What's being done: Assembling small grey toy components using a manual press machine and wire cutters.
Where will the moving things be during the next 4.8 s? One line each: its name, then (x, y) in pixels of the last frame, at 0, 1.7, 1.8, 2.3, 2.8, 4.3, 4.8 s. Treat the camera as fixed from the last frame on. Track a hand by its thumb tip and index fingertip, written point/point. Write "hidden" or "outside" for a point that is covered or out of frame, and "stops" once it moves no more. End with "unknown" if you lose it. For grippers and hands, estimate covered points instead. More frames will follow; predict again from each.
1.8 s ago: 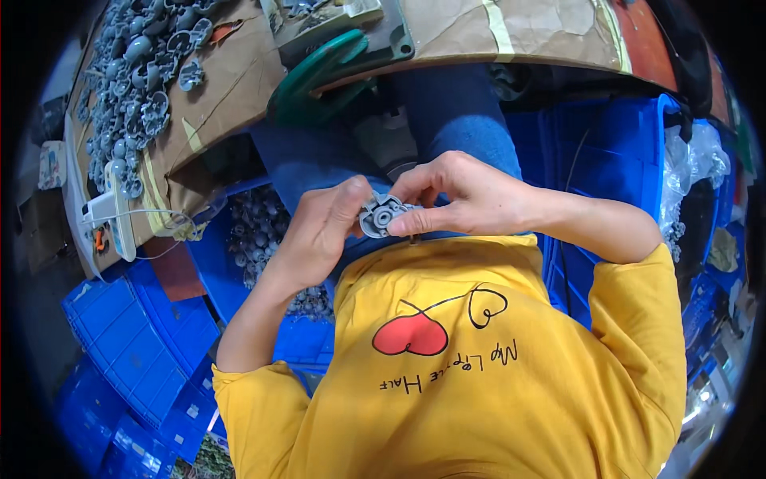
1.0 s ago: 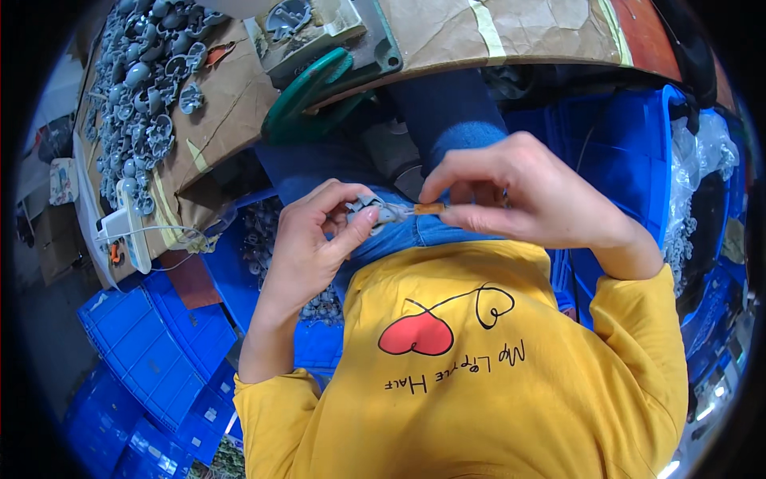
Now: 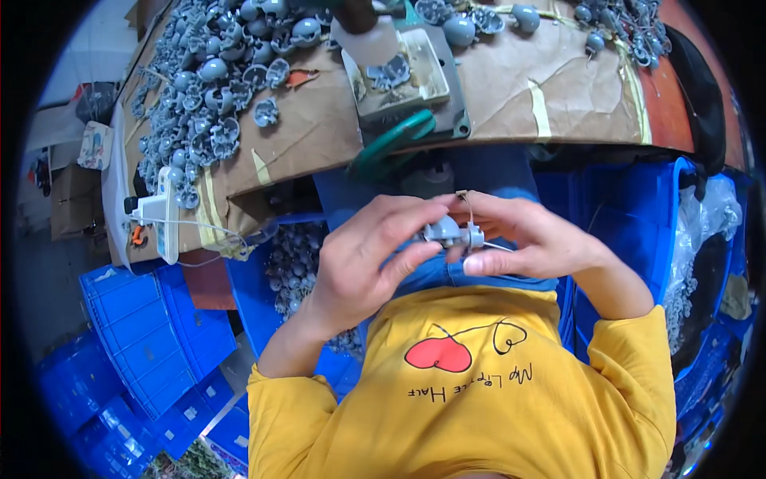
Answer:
grey plastic ball housing with wire: (448, 232) (487, 107) (442, 39) (386, 50) (376, 47) (395, 67) hidden
left hand: (432, 245)/(437, 210) (279, 116)/(272, 111) (298, 103)/(293, 95) (362, 103)/(365, 86) (343, 87)/(332, 69) (395, 94)/(396, 50) (411, 80)/outside
right hand: (467, 272)/(441, 213) (510, 116)/(512, 87) (473, 68)/(476, 47) (408, 49)/(382, 27) (407, 46)/(377, 29) (431, 143)/(425, 123) unknown

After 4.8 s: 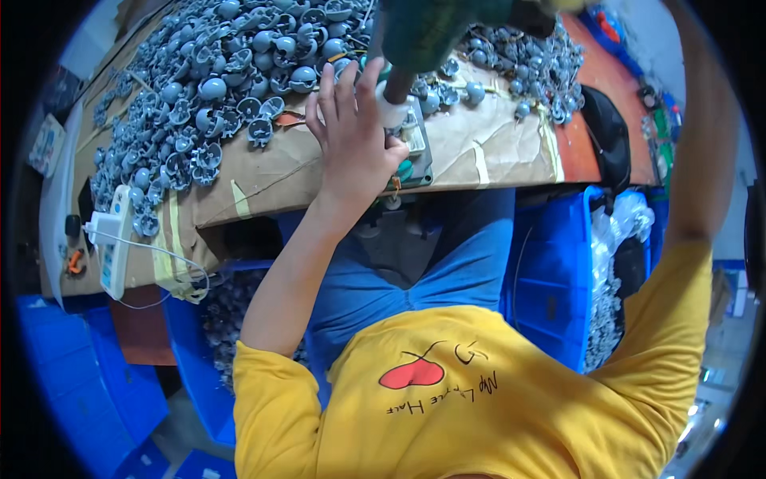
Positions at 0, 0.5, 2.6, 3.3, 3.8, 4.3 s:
tape-wrapped press lever: (489, 13) outside hidden hidden hidden (622, 82)
left hand: (392, 136)/(384, 63) (391, 143)/(375, 106) (374, 143)/(364, 109) (371, 126)/(379, 103) (373, 146)/(345, 78) (391, 141)/(385, 77)

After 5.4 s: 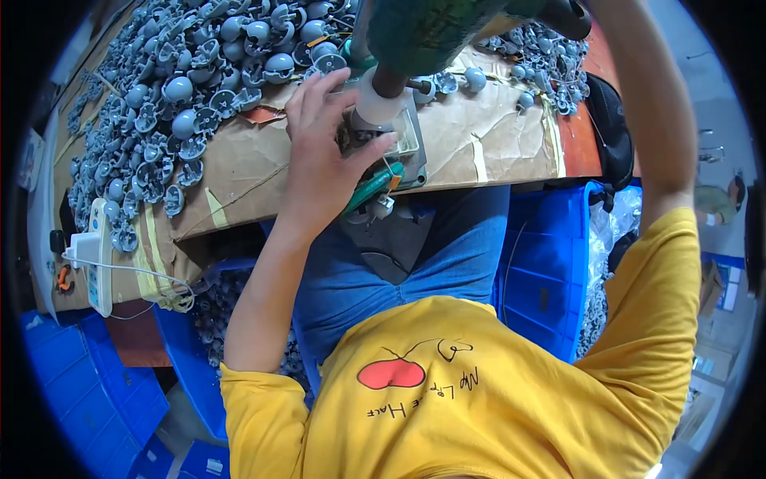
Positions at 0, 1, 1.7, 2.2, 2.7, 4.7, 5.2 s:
grey plastic ball housing with wire: hidden (358, 286) (321, 306) (328, 317) (348, 311) (357, 137) (357, 137)
tape-wrapped press lever: hidden hidden hidden hidden hidden (671, 168) (659, 150)
left hand: (387, 145)/(368, 97) (365, 302)/(342, 262) (292, 263)/(322, 270) (278, 260)/(332, 254) (375, 334)/(329, 287) (360, 177)/(315, 133) (381, 160)/(336, 112)

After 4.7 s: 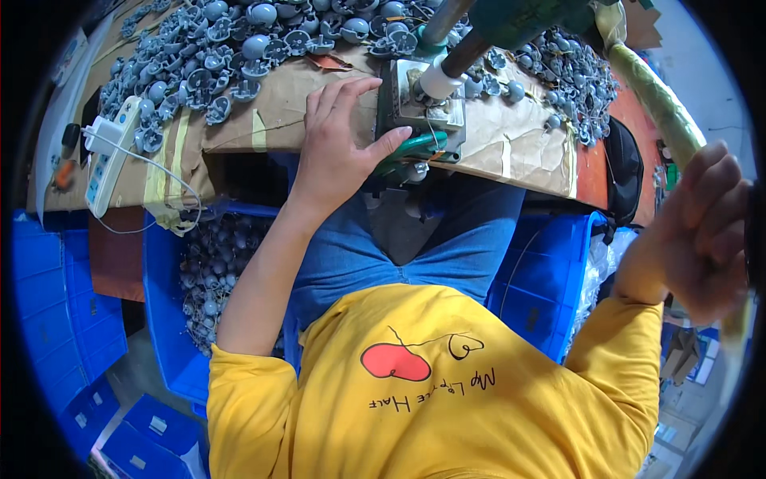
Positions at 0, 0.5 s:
left hand: (407, 132)/(379, 83) (429, 123)/(401, 73)

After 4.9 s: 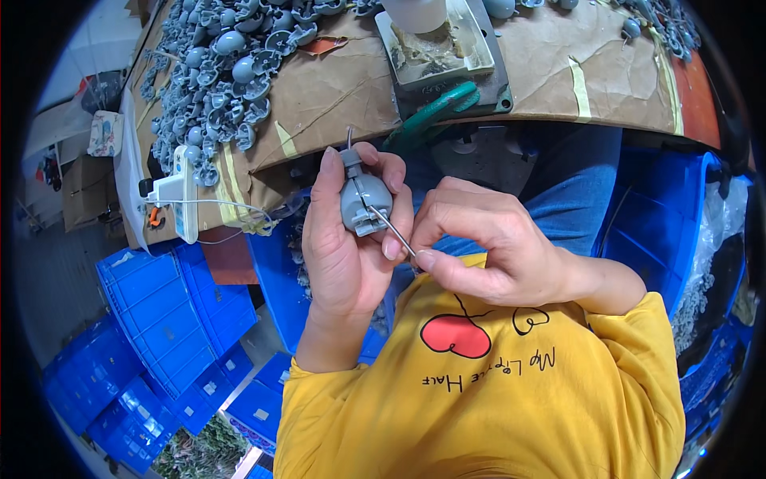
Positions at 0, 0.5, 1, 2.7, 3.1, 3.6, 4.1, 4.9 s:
grey plastic ball housing with wire: (365, 202) (370, 212) (375, 223) (265, 282) (288, 310) (292, 287) (467, 255) (475, 250)
orange and black pliers: (154, 217) (154, 217) (154, 217) (154, 217) (152, 230) (151, 283) (523, 296) (522, 277)
left hand: (314, 153)/(371, 157) (318, 152)/(371, 164) (304, 154)/(379, 183) (238, 281)/(254, 247) (286, 308)/(282, 295) (311, 291)/(286, 276) (470, 268)/(465, 238) (478, 259)/(476, 233)
right hand: (421, 265)/(427, 251) (427, 262)/(439, 261) (433, 272)/(465, 269) (201, 273)/(183, 265) (160, 224)/(157, 211) (181, 311)/(177, 268) (514, 332)/(509, 290) (519, 292)/(533, 299)

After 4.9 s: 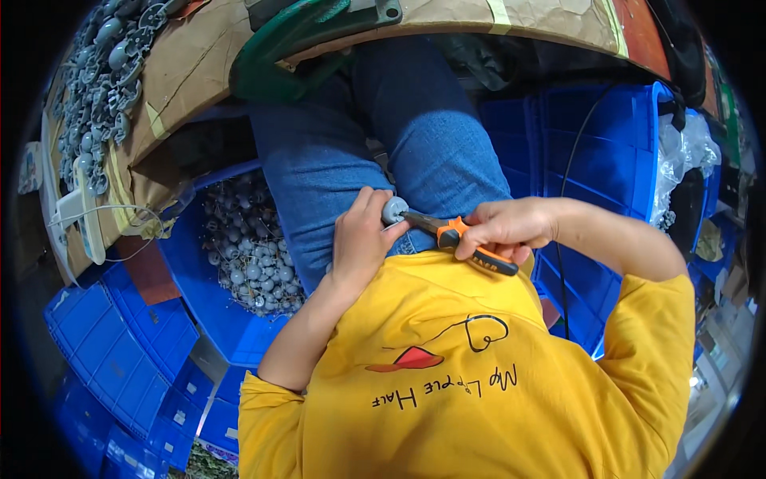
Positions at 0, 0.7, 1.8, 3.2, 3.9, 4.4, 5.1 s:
grey plastic ball housing with wire: (395, 211) (374, 205) (392, 200) (393, 183) stops
grey plastic half shell: hidden hidden hidden (342, 192) (348, 209) (350, 216) (346, 219)
orange and black pliers: (455, 232) (407, 229) (491, 222) (460, 225) (417, 219) (407, 223) (395, 219)
left hand: (400, 222)/(392, 192) (425, 239)/(450, 245) (379, 215)/(393, 186) (313, 161)/(358, 176) (319, 177)/(368, 188) (324, 186)/(360, 204) (326, 178)/(358, 213)
right hand: (454, 250)/(474, 257) (407, 251)/(425, 271) (496, 255)/(518, 215) (466, 261)/(466, 236) (440, 257)/(443, 226) (428, 264)/(438, 234) (425, 244)/(419, 226)

